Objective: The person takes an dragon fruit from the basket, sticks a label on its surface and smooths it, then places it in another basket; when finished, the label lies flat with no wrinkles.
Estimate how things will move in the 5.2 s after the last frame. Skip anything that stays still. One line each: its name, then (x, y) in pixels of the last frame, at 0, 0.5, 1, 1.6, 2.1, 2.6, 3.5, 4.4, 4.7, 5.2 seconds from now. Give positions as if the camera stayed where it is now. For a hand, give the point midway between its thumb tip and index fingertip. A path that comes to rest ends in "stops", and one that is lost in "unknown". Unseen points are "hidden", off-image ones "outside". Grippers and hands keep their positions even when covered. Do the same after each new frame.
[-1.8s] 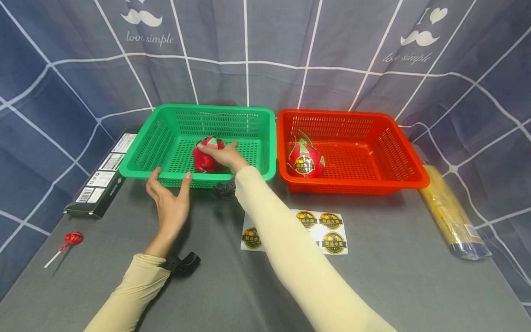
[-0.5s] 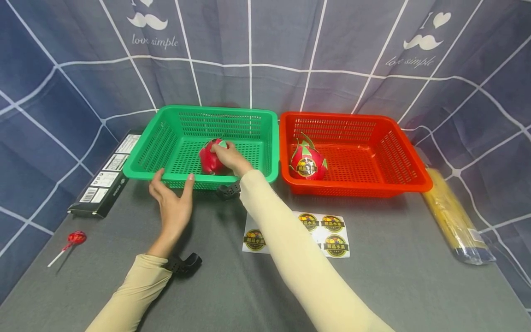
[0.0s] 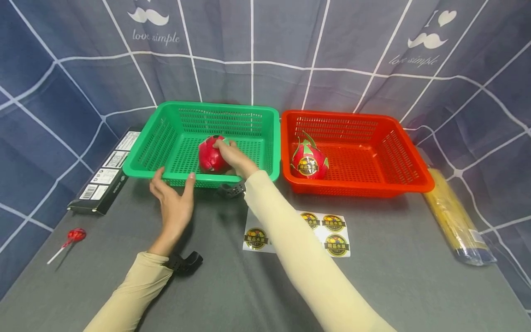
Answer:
red dragon fruit with green tips: (212, 155) (212, 148) (222, 139) (255, 170) (267, 256) (277, 286) (270, 292) (265, 288) stops
right hand: (218, 141) (213, 136) (229, 132) (267, 166) (283, 247) (292, 281) (281, 292) (285, 287) (295, 276) (310, 245)

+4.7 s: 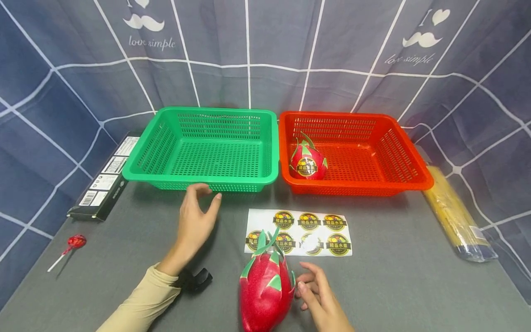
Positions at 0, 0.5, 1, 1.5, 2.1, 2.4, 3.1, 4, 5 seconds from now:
round black and gold label: (284, 220) (284, 220) (284, 220) (284, 220) (283, 219) (282, 220) (284, 217) (283, 219) (279, 231)
left hand: (211, 192) (249, 229) stops
right hand: (297, 278) (310, 246) (300, 218) (289, 213) (289, 211) (289, 211) (282, 220) (284, 220) (282, 236)

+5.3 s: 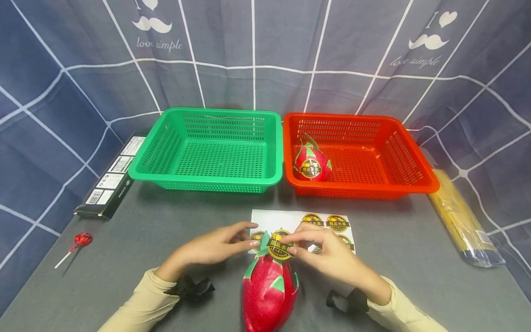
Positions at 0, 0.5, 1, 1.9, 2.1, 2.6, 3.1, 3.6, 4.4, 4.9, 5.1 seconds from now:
red dragon fruit with green tips: (270, 290) (270, 290) (271, 291) (274, 291) (275, 289) (265, 254) (266, 238) (267, 238) (269, 235) (272, 238) (273, 237)
round black and gold label: (281, 245) (281, 267) (283, 276) (292, 272) (295, 267) (295, 252) (280, 254) (279, 254) (283, 247) (288, 250) (287, 251)
left hand: (255, 238) (263, 261) (268, 265) (274, 274) (275, 274) (261, 236) (257, 223) (258, 223) (256, 225) (259, 229) (258, 228)
right hand: (285, 250) (285, 272) (286, 281) (298, 276) (301, 271) (304, 252) (288, 250) (282, 252) (294, 232) (286, 226) (285, 227)

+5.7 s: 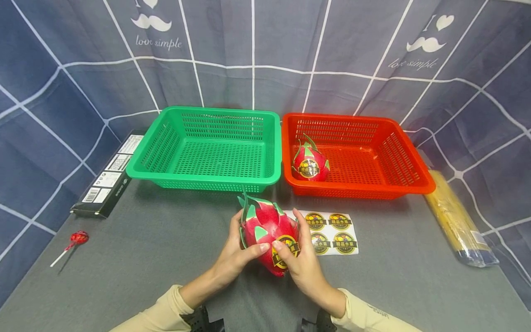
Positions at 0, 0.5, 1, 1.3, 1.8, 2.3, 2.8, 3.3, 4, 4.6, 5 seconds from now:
red dragon fruit with green tips: (270, 237) (269, 234) (269, 234) (269, 234) (269, 237) (271, 244) (273, 248) (282, 252) (349, 246) (381, 175) (371, 151)
round black and gold label: (285, 253) (283, 249) (280, 248) (277, 246) (277, 249) (279, 262) (282, 267) (294, 274) (369, 275) (390, 198) (374, 168)
left hand: (256, 227) (255, 227) (255, 227) (254, 226) (255, 227) (260, 230) (263, 232) (269, 236) (266, 219) (295, 189) (297, 177)
right hand: (281, 227) (276, 231) (285, 226) (287, 224) (289, 222) (279, 228) (272, 241) (284, 246) (358, 242) (391, 170) (379, 145)

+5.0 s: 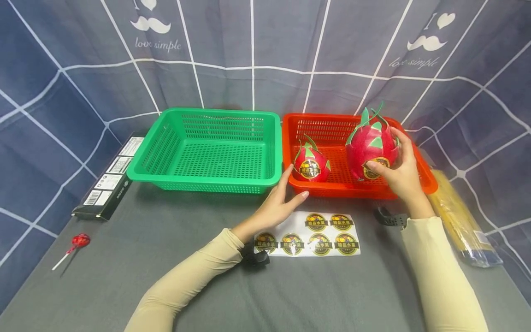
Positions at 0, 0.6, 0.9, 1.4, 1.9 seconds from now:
red dragon fruit with green tips: (373, 150) (359, 156) (353, 162) (350, 164) (344, 165)
round black and gold label: (376, 168) (360, 166) (356, 173) (352, 175) (346, 175)
right hand: (381, 145) (360, 148) (353, 157) (351, 159) (351, 150)

